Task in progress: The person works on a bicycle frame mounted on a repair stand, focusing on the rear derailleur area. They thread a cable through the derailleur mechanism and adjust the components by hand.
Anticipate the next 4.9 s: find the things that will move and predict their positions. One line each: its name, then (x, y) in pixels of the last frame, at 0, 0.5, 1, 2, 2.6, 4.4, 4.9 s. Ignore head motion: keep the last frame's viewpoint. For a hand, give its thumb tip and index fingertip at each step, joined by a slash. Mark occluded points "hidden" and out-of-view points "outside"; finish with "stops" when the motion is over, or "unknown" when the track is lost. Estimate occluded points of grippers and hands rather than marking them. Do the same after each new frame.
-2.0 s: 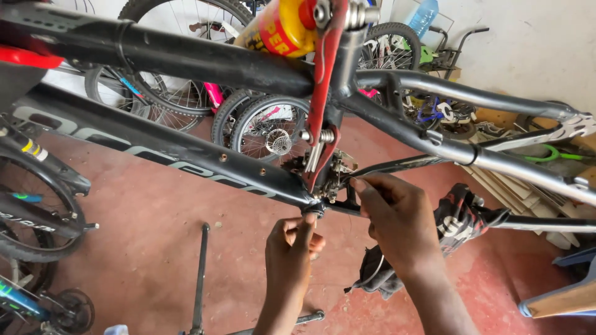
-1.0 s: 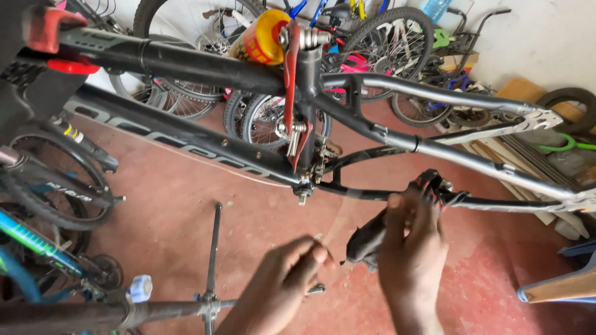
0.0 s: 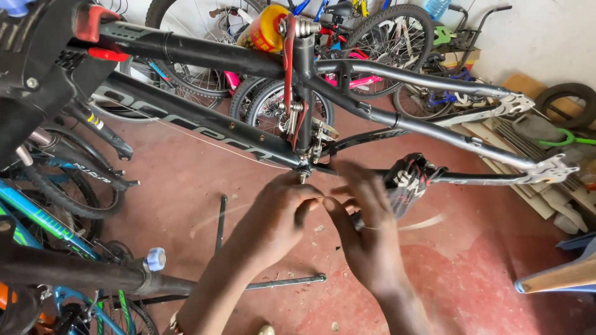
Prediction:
thin steel gear cable: (349, 207) (312, 157) (415, 214) (377, 226) (397, 205) (233, 179) (220, 183)
left hand: (309, 202)/(324, 204) (274, 167)/(281, 167) (326, 161)/(326, 166) (314, 156)/(317, 149) (312, 153)/(319, 142) unknown
right hand: (332, 202)/(332, 171) (349, 189)/(374, 173) (335, 165)/(329, 160) (368, 143)/(363, 142) (340, 149)/(340, 149) (342, 144)/(341, 150) (313, 145)/(310, 157)

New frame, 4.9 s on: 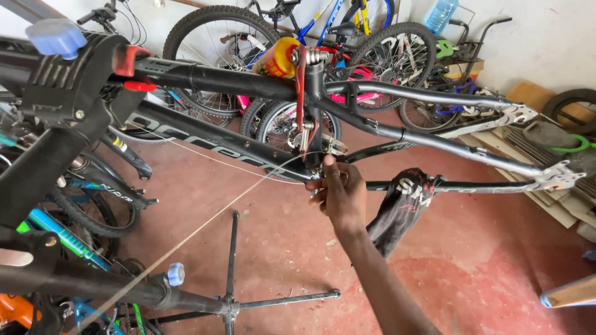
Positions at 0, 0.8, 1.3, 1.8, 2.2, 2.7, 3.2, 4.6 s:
thin steel gear cable: (244, 194) (299, 251) (333, 188) (316, 245) (329, 167) (328, 163) (323, 171) (324, 185)
right hand: (330, 156)/(326, 167) (307, 206)/(297, 193) (339, 186)/(336, 177) (348, 170)/(347, 165) (342, 164)/(342, 167) (337, 156)/(345, 169) (337, 156)/(345, 166) (328, 191)/(322, 188)

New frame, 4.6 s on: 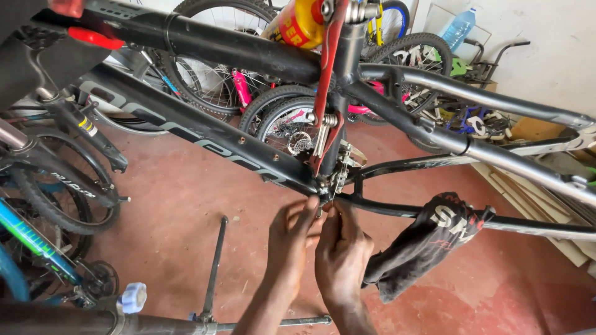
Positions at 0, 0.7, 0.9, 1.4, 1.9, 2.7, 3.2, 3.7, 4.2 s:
thin steel gear cable: (331, 203) (334, 194) (336, 193) (339, 195) (351, 221) (354, 270) (345, 206) (349, 300) (346, 222)
black rag with white lettering: (426, 242) (426, 242) (426, 242) (426, 242) (426, 242) (433, 241) (361, 258) (363, 184) (392, 255)
left hand: (312, 202)/(314, 201) (328, 200)/(334, 192) (337, 199)/(339, 196) (343, 196)/(338, 195) (335, 202)/(357, 215) (347, 204)/(336, 205) (347, 212)/(338, 209) (338, 228)/(318, 226) (344, 210)/(321, 214)
right hand: (336, 212)/(328, 206) (333, 209)/(324, 217) (338, 210)/(330, 230) (346, 215)/(339, 240) (359, 244)/(347, 256) (414, 245)/(461, 246) (346, 280)/(386, 283) (330, 192)/(349, 196) (425, 230)/(418, 235)

